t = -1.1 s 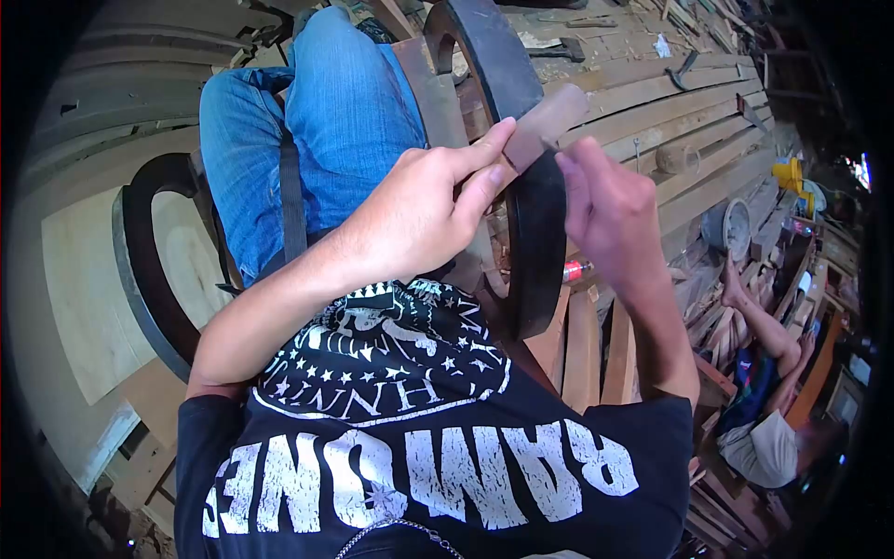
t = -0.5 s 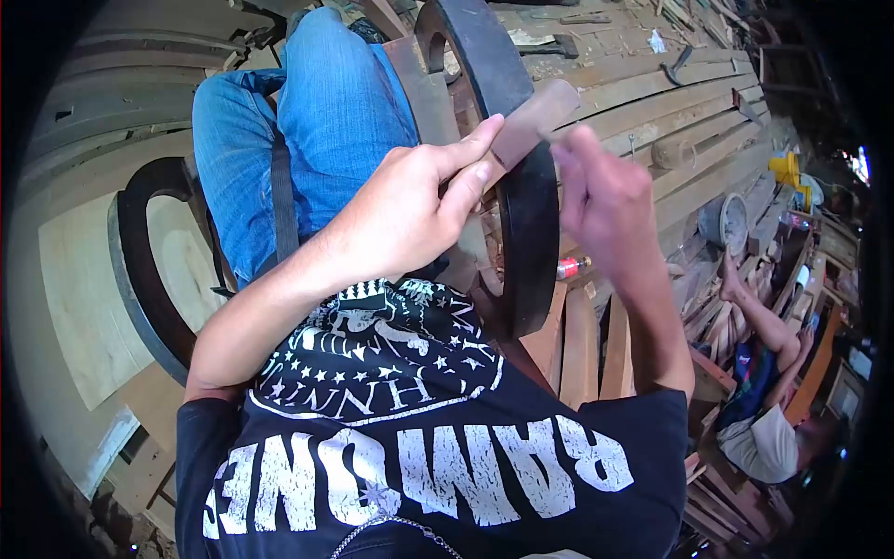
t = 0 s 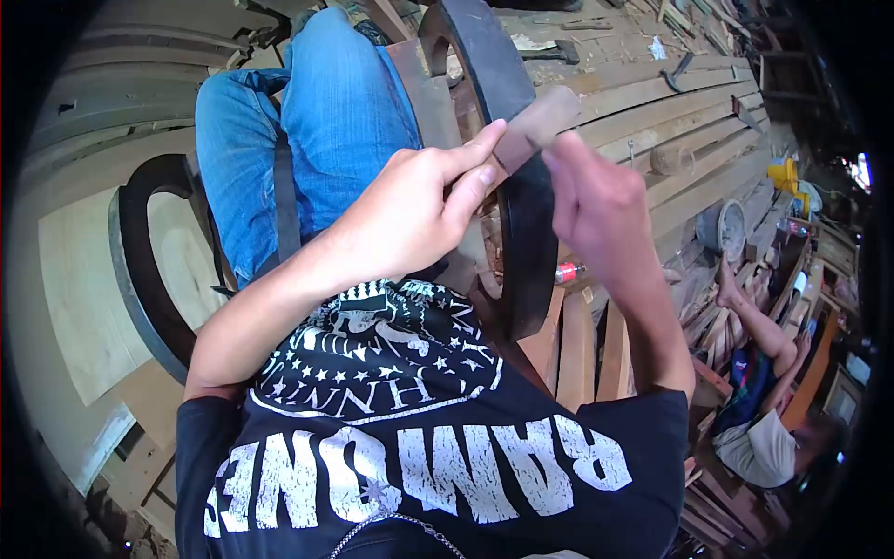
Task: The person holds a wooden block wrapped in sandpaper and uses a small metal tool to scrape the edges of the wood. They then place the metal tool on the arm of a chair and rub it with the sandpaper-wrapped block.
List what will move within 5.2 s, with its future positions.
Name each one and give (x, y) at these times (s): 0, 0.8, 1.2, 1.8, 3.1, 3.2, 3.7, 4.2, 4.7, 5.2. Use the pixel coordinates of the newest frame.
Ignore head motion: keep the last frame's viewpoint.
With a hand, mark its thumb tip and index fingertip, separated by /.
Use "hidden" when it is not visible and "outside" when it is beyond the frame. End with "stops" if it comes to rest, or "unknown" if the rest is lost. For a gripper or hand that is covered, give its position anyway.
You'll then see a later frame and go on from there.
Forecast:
small thin metal tool: (539, 147) (558, 130) (552, 138) (554, 137) (562, 132) (546, 147) (542, 153) (548, 146) (560, 138) (555, 136)

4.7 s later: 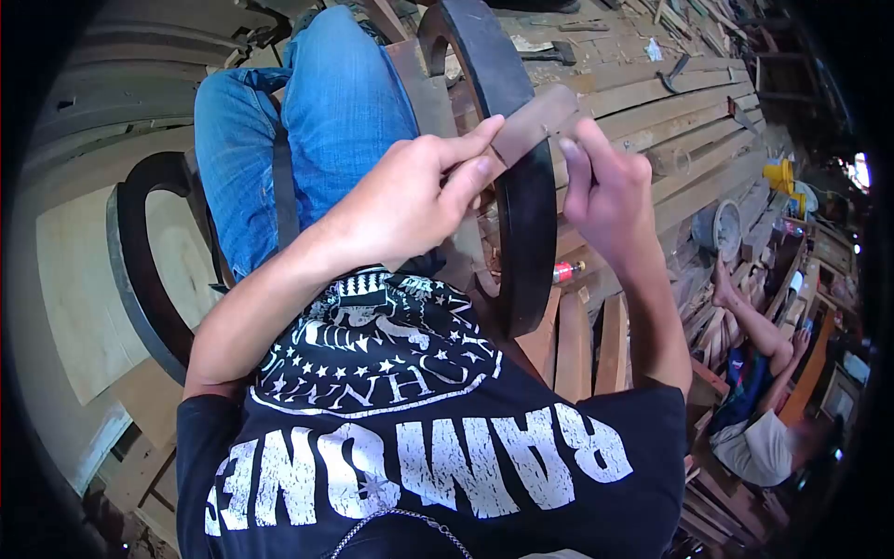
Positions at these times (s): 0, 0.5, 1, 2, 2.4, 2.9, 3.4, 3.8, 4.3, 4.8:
small thin metal tool: (559, 136) (553, 134) (552, 133) (555, 129) (547, 132) (543, 139) (542, 140) (548, 135) (540, 138) (540, 144)
right hand: (564, 151)/(571, 145) (571, 140)/(568, 140) (557, 144)/(568, 146) (556, 145)/(565, 151) (549, 146)/(563, 154) (551, 145)/(551, 158) (549, 145)/(551, 162) (554, 151)/(565, 158) stops

